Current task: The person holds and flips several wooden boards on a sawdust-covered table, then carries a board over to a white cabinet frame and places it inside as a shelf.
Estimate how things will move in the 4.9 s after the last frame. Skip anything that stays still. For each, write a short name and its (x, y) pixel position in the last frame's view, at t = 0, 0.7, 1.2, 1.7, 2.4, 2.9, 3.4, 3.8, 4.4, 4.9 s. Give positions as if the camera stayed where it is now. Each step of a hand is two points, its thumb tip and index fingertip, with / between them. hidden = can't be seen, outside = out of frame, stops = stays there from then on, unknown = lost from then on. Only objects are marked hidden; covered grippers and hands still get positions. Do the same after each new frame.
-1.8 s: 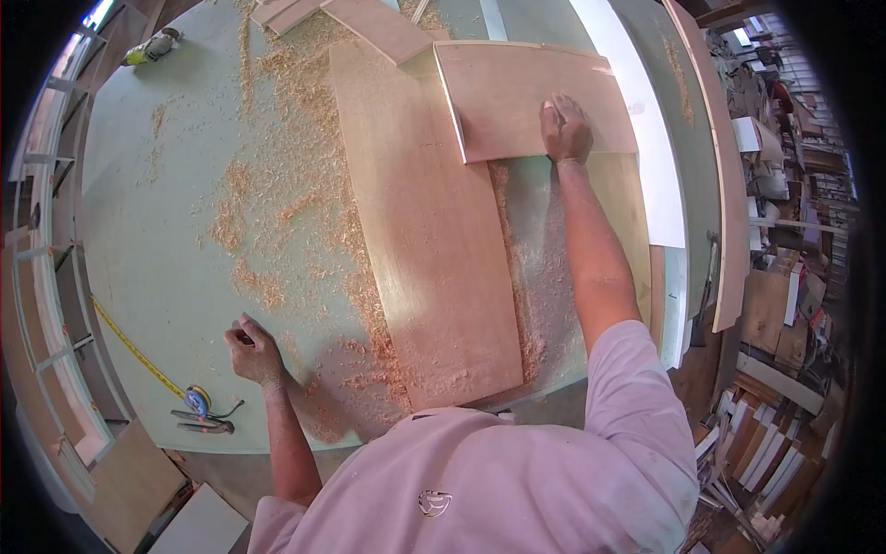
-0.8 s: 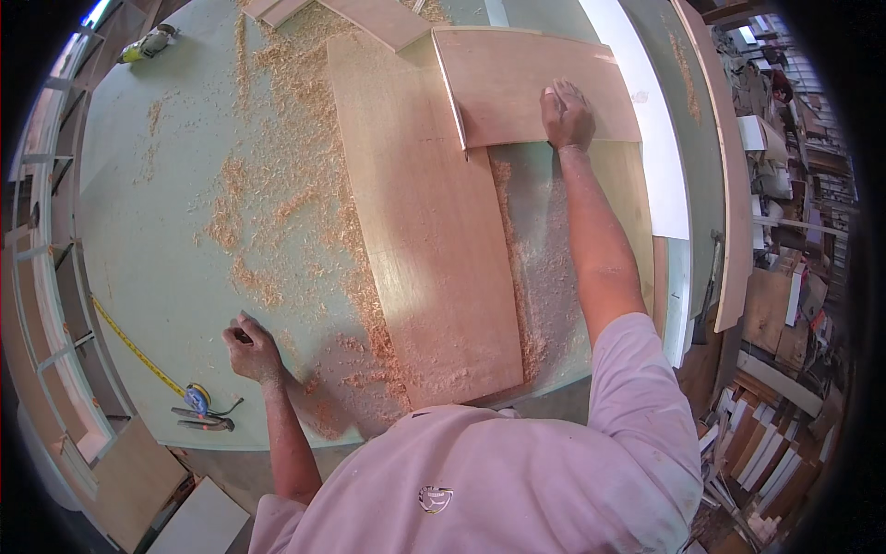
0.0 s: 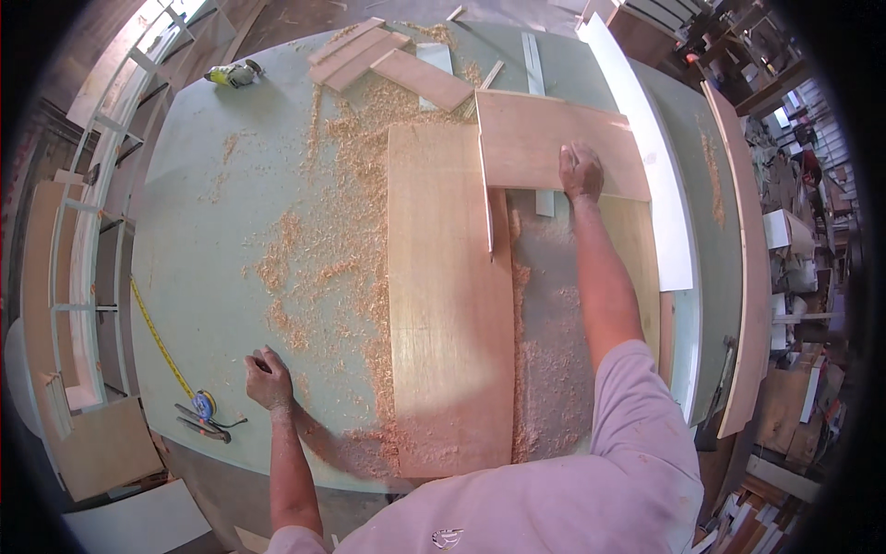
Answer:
short rectangular plywood panel: (561, 144) (567, 133) (573, 112) (359, 303) (295, 349) (286, 371) (286, 371) (286, 371) (286, 371) (281, 377)
narrow board with one white face: (653, 145) (653, 145) (653, 145) (653, 145) (653, 145) (631, 166) (675, 241) (674, 292) (671, 270) (662, 291)
left hand: (265, 350)/(264, 365) (265, 346)/(262, 360) (269, 344)/(265, 355) (216, 384)/(252, 378) (245, 417)/(246, 422) (326, 462)/(326, 466) (405, 430)/(396, 426) (525, 434)/(514, 427) (332, 459)/(333, 458) (262, 439)/(254, 437)
right hand: (567, 148)/(575, 143) (608, 149)/(602, 153) (648, 191)/(644, 180) (404, 326)/(411, 303) (555, 358)/(551, 354) (619, 273)/(645, 252) (671, 360)/(676, 355) (664, 439)/(673, 428) (669, 411)/(689, 396) (379, 363)/(384, 327)

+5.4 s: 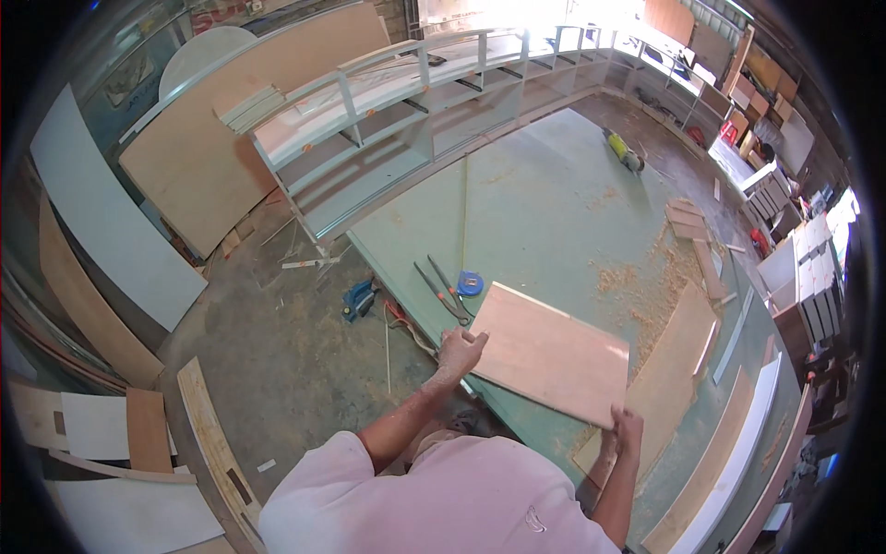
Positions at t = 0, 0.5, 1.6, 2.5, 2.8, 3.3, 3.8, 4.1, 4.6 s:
short rectangular plywood panel: (551, 355) (481, 326) (554, 403) stops
long plywood panel with pale edging: (778, 478) (778, 478) (778, 478) (778, 478) (778, 478) outside (735, 548) (728, 550) (722, 548)
left hand: (487, 337)/(470, 341) (383, 282)/(379, 302) (597, 546)/(588, 543) outside outside outside outside outside outside
right hand: (615, 406)/(612, 411) (522, 394)/(529, 394) outside outside outside outside outside outside unknown

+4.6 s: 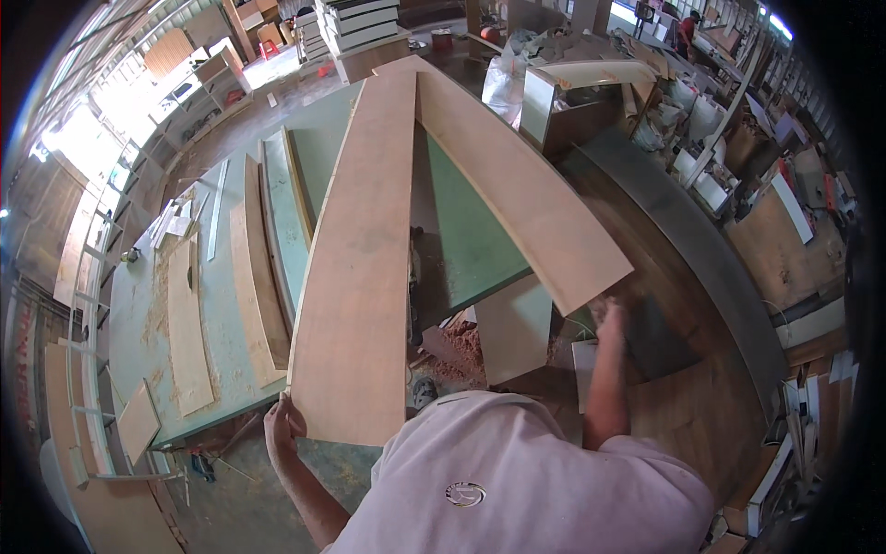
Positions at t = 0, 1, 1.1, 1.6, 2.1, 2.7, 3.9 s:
long plywood panel with pale edging: (360, 249) (346, 264) (343, 254) (362, 247) (369, 252) (391, 227) (399, 227)
long plywood panel with pale edging: (512, 180) (494, 168) (494, 168) (492, 161) (516, 165) (540, 223) (548, 228)
left hand: (281, 394)/(294, 396) (291, 419)/(305, 440) (296, 410)/(310, 432) (343, 390)/(356, 407) (341, 389)/(353, 404) (388, 344)/(395, 360) (415, 347)/(414, 361)
right hand: (613, 296)/(608, 297) (383, 343)/(396, 347) (383, 328)/(396, 332) (579, 278)/(582, 244) (595, 280)/(591, 244) (647, 358)/(644, 336) (647, 354)/(651, 344)

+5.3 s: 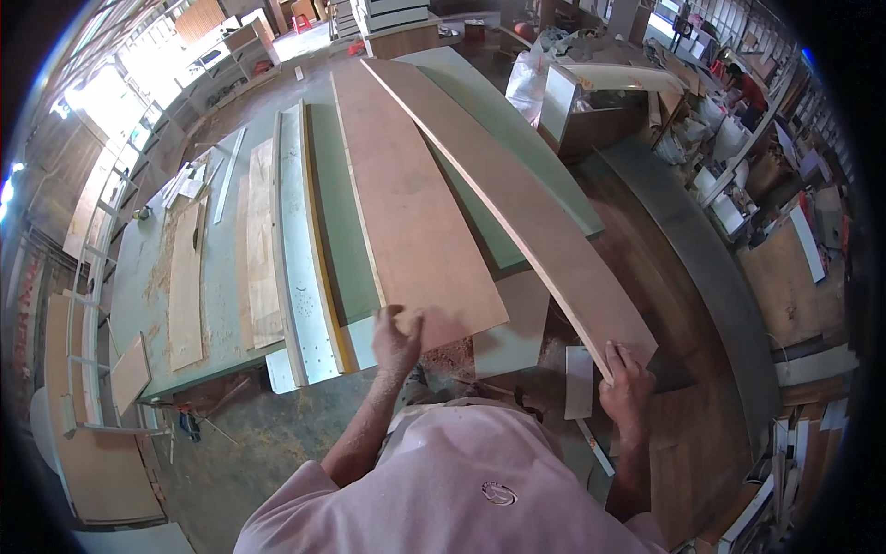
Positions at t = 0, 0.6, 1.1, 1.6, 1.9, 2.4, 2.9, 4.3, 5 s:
long plywood panel with pale edging: (411, 205) (411, 205) (411, 205) (411, 205) (411, 205) (411, 205) (400, 203) (528, 253) (526, 256)
long plywood panel with pale edging: (515, 201) (497, 237) (523, 348) (533, 364) (532, 341) (545, 302) (524, 198) (485, 123) (485, 123)
left hand: (423, 316)/(400, 314) (492, 276)/(492, 296) (495, 436)/(504, 428) (491, 401)/(496, 411) (480, 371)/(491, 387) (501, 329)/(508, 341) (380, 306)/(368, 311) (545, 356)/(548, 364) (558, 355)/(561, 364)
right hand: (612, 380)/(614, 345) (555, 471)/(564, 442) (617, 540)/(630, 536) (641, 549)/(645, 542) (665, 530)/(667, 522) (661, 495)/(655, 486) (629, 333)/(623, 334) (680, 323)/(669, 305) (617, 366)/(607, 349)

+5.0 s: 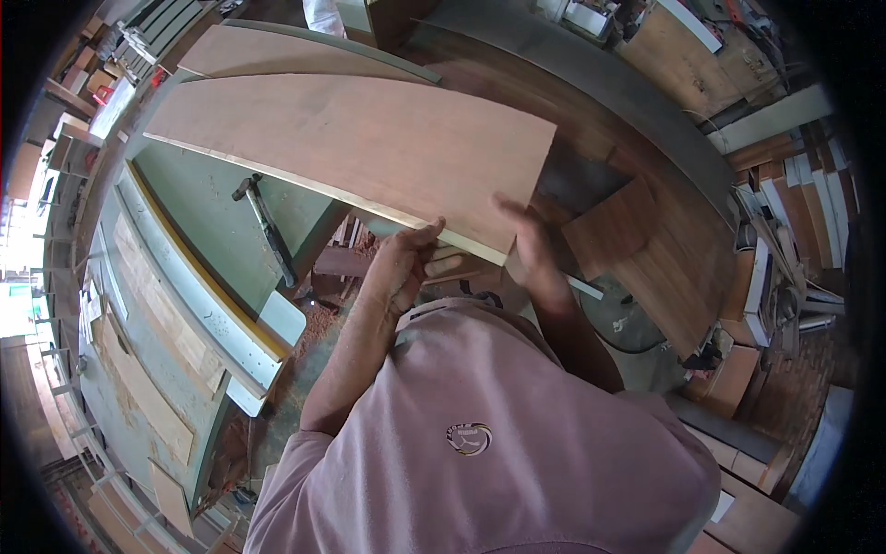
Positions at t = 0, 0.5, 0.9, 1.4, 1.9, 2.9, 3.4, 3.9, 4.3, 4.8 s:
long plywood panel with pale edging: (363, 145) (321, 126) (308, 120) (346, 129) (301, 187) (198, 429) (162, 432) (152, 422) (155, 422) (173, 399)
left hand: (435, 219)/(449, 226) (458, 193)/(470, 203) (455, 208)/(468, 215) (321, 156)/(338, 157) (306, 242)/(327, 259) (189, 472)/(194, 462) (164, 469)/(165, 467) (148, 454)/(153, 455) (138, 454)/(154, 454) (152, 478)/(154, 490)
right hand: (510, 195)/(494, 184) (544, 233)/(508, 208) (540, 189)/(523, 176) (624, 222)/(627, 204) (628, 210)/(628, 197) (267, 314)/(294, 319) (192, 321)/(211, 326) (186, 330)/(200, 339) (190, 334)/(199, 346) (188, 352)/(196, 368)

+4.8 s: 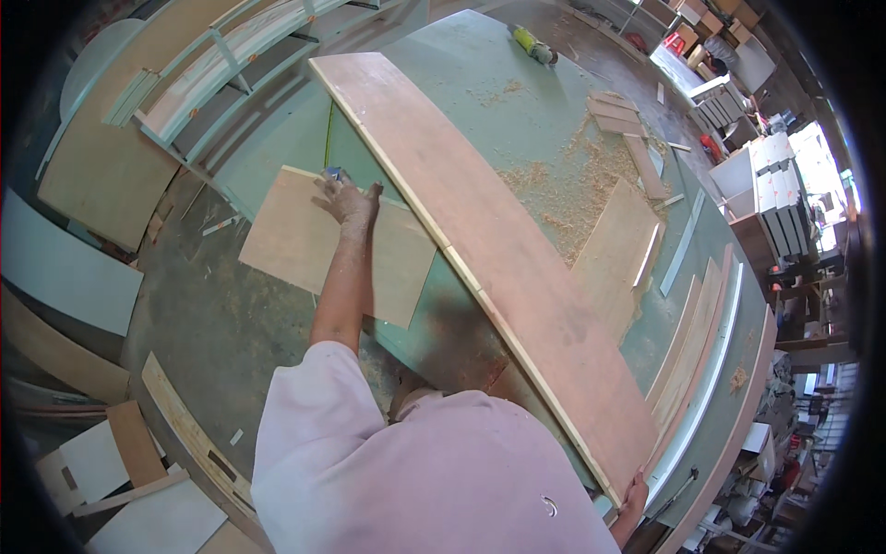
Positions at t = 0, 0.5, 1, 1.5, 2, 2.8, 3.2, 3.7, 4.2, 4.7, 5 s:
short rectangular plywood panel: (336, 249) (333, 260) (331, 263) (267, 248) (235, 213) (267, 178) stops
long plywood panel with pale edging: (491, 249) (485, 252) (492, 253) (492, 241) (494, 238) (494, 245) (507, 267) (548, 304) (557, 320) (515, 297) (518, 296)
blue tape measure with yellow blade: (334, 175) (334, 175) (334, 175) (334, 175) (334, 175) (329, 185) (361, 177) (346, 184) stops
left hand: (373, 185)/(338, 171) (358, 203)/(334, 179) (281, 256)/(262, 275) (228, 282)/(252, 282) (234, 221)/(236, 222) (338, 180)/(309, 180) (374, 176)/(343, 174) (395, 192)/(403, 203) (390, 200)/(395, 208) stops
right hand: (644, 466)/(634, 481) (639, 481)/(630, 493) (633, 475)/(622, 481) (638, 470)/(624, 473) (636, 468)/(626, 482) (645, 476)/(632, 481) (648, 480)/(633, 483) (646, 443)/(634, 453) (653, 421)/(644, 426) (620, 454)/(647, 444) (628, 456)/(648, 444)

